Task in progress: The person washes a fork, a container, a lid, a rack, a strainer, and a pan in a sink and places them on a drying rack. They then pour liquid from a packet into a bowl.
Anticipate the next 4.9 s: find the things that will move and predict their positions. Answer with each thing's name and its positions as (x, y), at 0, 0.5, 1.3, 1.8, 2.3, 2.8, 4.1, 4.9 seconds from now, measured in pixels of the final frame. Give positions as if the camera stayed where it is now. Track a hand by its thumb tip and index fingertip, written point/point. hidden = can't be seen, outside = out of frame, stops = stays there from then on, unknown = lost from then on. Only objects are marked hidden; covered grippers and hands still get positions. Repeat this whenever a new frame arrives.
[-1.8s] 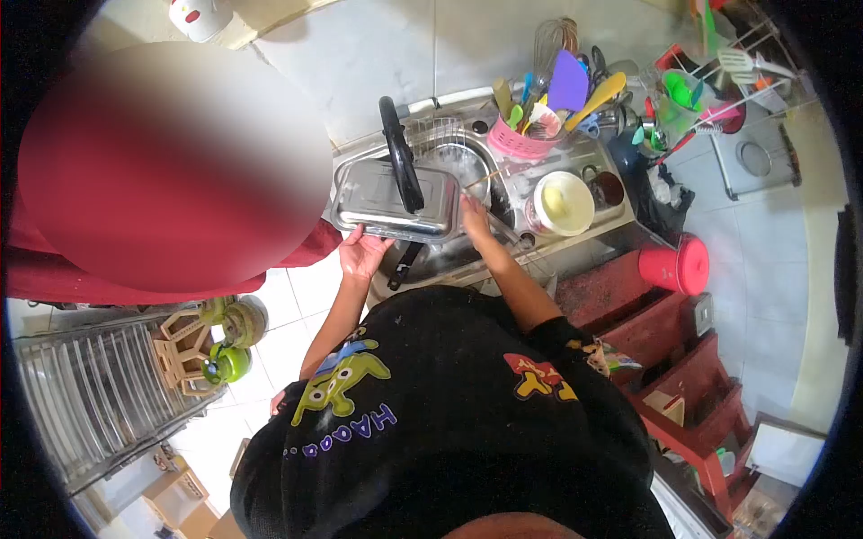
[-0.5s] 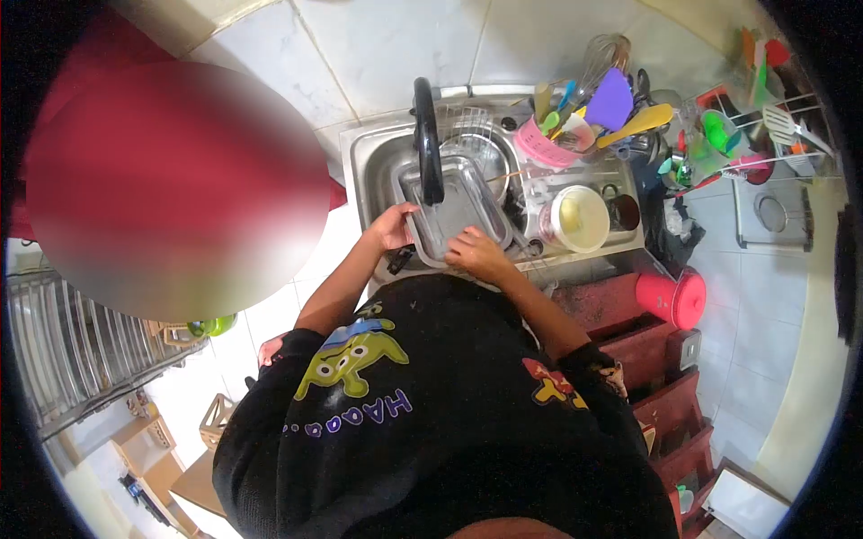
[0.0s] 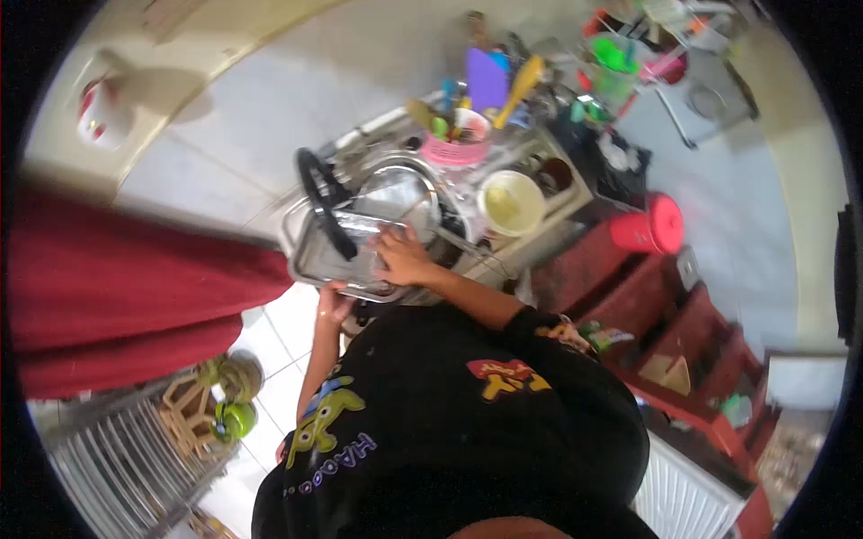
rectangular steel tray: (351, 255) (395, 248) (534, 166) (703, 192) (703, 127) (680, 67) (672, 56) (675, 57)
left hand: (342, 284)/(350, 271) (331, 253)/(364, 251) (392, 243)/(386, 231) (393, 238)/(378, 221) (391, 237)/(379, 223) (377, 242)/(374, 234) (383, 234)/(375, 230) (386, 235)/(381, 234)
right hand: (376, 272)/(372, 240) (408, 280)/(412, 265) (584, 216)/(600, 200) (709, 239)/(711, 231) (711, 163)/(715, 159) (707, 95)/(706, 88) (694, 65)/(687, 59) (700, 71)/(695, 66)

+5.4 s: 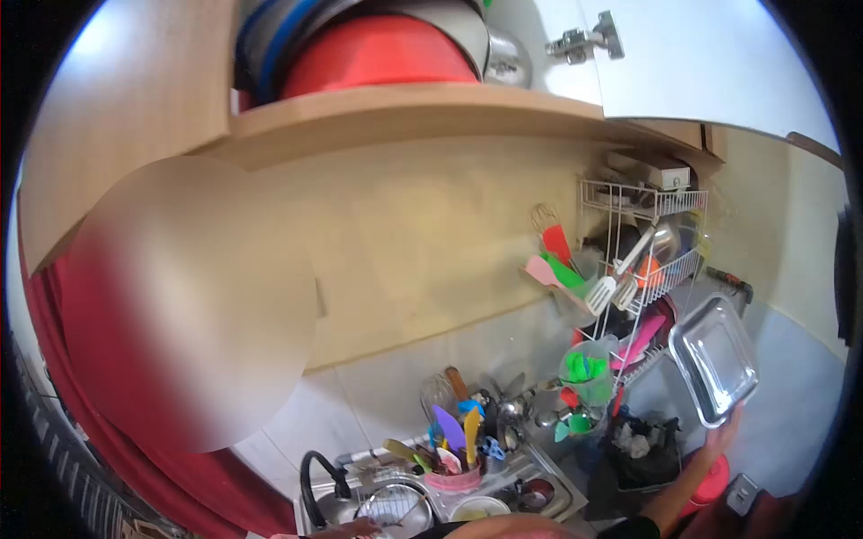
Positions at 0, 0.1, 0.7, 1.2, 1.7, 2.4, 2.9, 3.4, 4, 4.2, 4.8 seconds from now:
rectangular steel tray: (713, 360) (726, 367) (755, 330) (697, 267) (682, 263) (669, 248) (658, 245) (665, 251) hidden hidden hidden
left hand: (377, 530)/(378, 528) (378, 528)/(379, 526) (377, 537)/(380, 536) (384, 536)/(385, 532) (388, 532)/(390, 529) (390, 530)/(390, 528) (387, 524)/(388, 525) (391, 526)/(389, 527) outside/(406, 521) (392, 536)/(394, 524) (380, 538)/(371, 518)
right hand: (738, 410)/(738, 394) (746, 420)/(742, 406) (767, 384)/(767, 371) (722, 297)/(720, 291) (709, 284)/(707, 279) (703, 247)/(700, 247) (689, 242)/(690, 243) (694, 261)/(685, 266) (626, 466)/(630, 456) (590, 524)/(590, 518) (391, 529)/(387, 517)

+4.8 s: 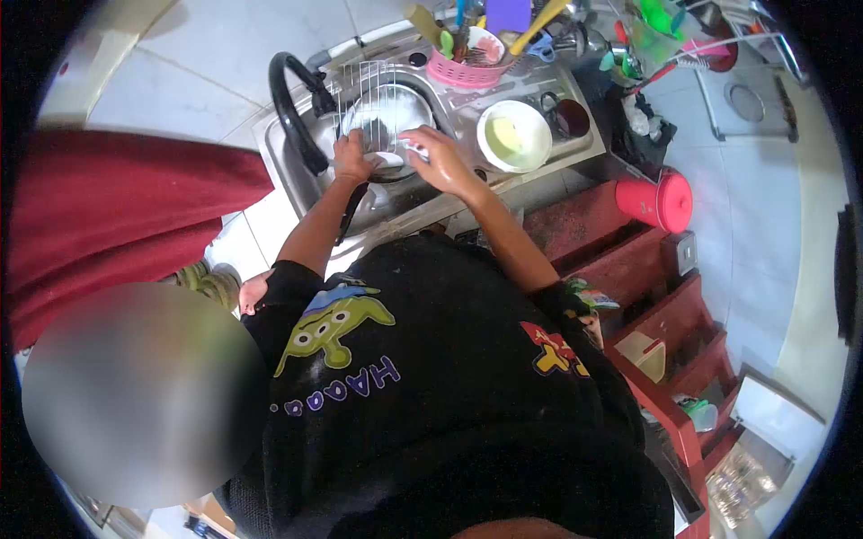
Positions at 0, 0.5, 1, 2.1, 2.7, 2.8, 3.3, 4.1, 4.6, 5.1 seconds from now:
small wire rack: (367, 108) (380, 120) (330, 151) (335, 168) (325, 132) (350, 126) (670, 289) (687, 396) (698, 424) (707, 412)
left hand: (378, 162)/(364, 137) (370, 175)/(355, 145) (299, 167)/(315, 159) (292, 170)/(318, 168) (366, 133)/(388, 138) (376, 127)/(400, 131) (382, 157)/(384, 138) (380, 150)/(366, 137) stops
right hand: (413, 151)/(407, 132) (361, 131)/(371, 115) (296, 186)/(303, 142) (350, 134)/(339, 139) (345, 143)/(351, 136) (388, 146)/(394, 138) (696, 333)/(695, 322) (704, 409)/(701, 413) (716, 441)/(718, 438) (715, 446)/(717, 443)

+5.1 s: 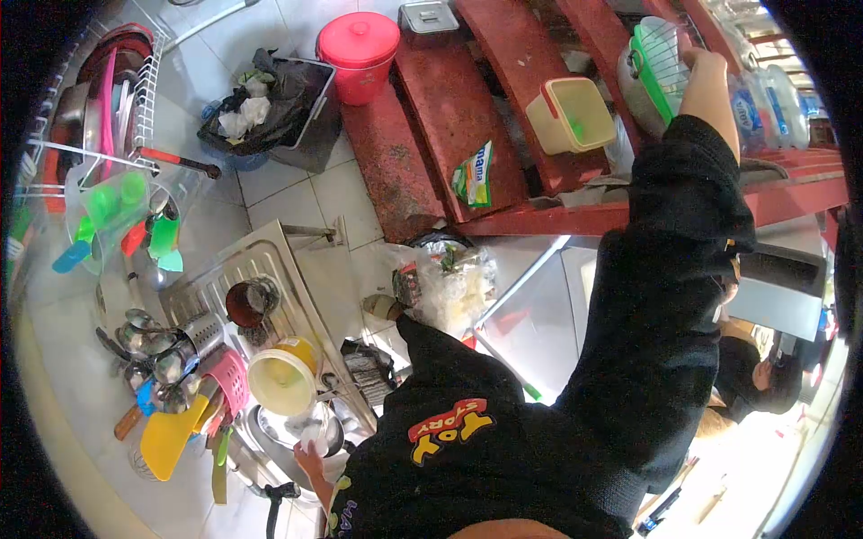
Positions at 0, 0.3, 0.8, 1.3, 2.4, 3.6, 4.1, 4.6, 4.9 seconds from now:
small wire rack: (666, 65) (663, 58) (665, 74) (667, 92) stops
black mug with dark red interior: (251, 302) (251, 302) (251, 302) (251, 302) (317, 479) (321, 484) (317, 478) (329, 479) (326, 482)
left hand: (311, 440)/(302, 441) (310, 439)/(299, 440) (316, 446)/(303, 444) (326, 442)/(326, 446) (309, 480)/(307, 462) (323, 498)/(321, 478) (311, 483)/(309, 462) (318, 487)/(315, 466) (318, 488)/(317, 475)
right hand: (717, 64)/(711, 54) (712, 67)/(706, 59) (672, 33)/(663, 24) (427, 11)/(432, 9) (339, 455)/(324, 453) (337, 463)/(320, 464) (303, 469)/(297, 479) (336, 500)/(328, 487) (308, 473)/(317, 476)

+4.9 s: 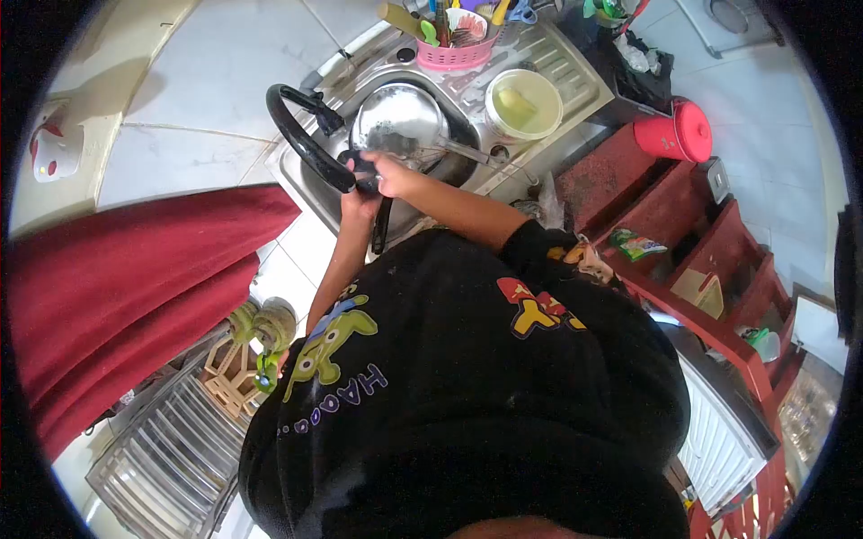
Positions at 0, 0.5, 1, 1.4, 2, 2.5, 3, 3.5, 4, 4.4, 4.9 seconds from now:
black mug with dark red interior: (360, 171) (374, 167) (359, 164) (363, 167) (390, 150) (703, 185) (717, 265) (719, 310) stops
long-handled mesh strainer: (399, 125) (399, 125) (399, 125) (399, 125) (399, 125) (399, 125) (399, 130) (413, 137) (401, 143) (396, 154) (389, 159)
left hand: (348, 162)/(362, 159) (376, 170)/(362, 160) (348, 177)/(371, 165) (350, 176)/(374, 165) (370, 153)/(394, 149) (470, 146)/(467, 156) (451, 162)/(446, 164) (385, 177)/(389, 186) (367, 224)/(374, 222) (361, 257)/(377, 241) (359, 249)/(374, 235)
right hand: (364, 146)/(350, 161) (386, 144)/(379, 159) (367, 196)/(366, 191) (373, 208)/(375, 201) (415, 130)/(398, 137) (725, 201)/(726, 189) (749, 294)/(745, 299) (736, 227)/(747, 243) (357, 198)/(353, 159) (331, 165)/(340, 155) (347, 180)/(358, 173)

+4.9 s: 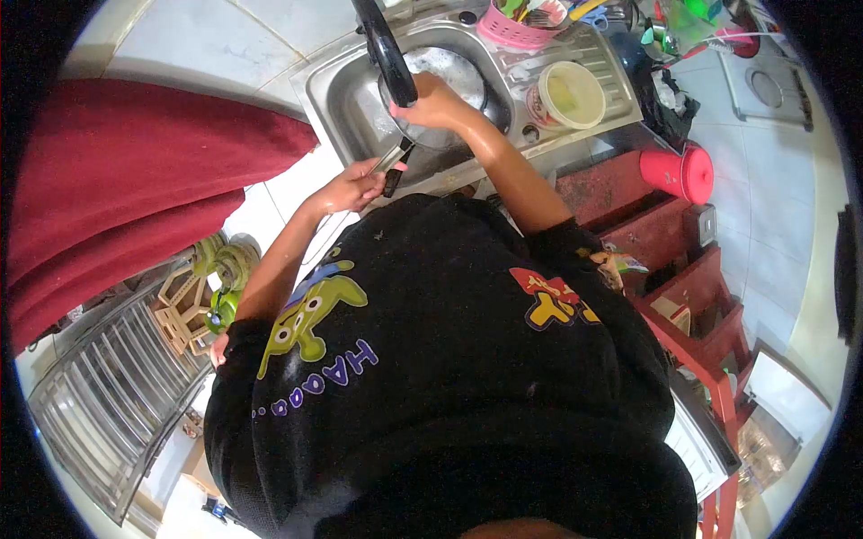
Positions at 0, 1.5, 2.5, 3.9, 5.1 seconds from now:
long-handled mesh strainer: (434, 102) (389, 97) (429, 105) (718, 229) (787, 132)
left hand: (385, 178)/(403, 168) (357, 183)/(375, 173) (331, 170)/(350, 146) (572, 106)/(565, 88) (423, 104)/(414, 83)
right hand: (393, 105)/(404, 103) (393, 94)/(395, 84) (459, 88)/(454, 84) (739, 268)/(749, 243) (785, 138)/(797, 153)

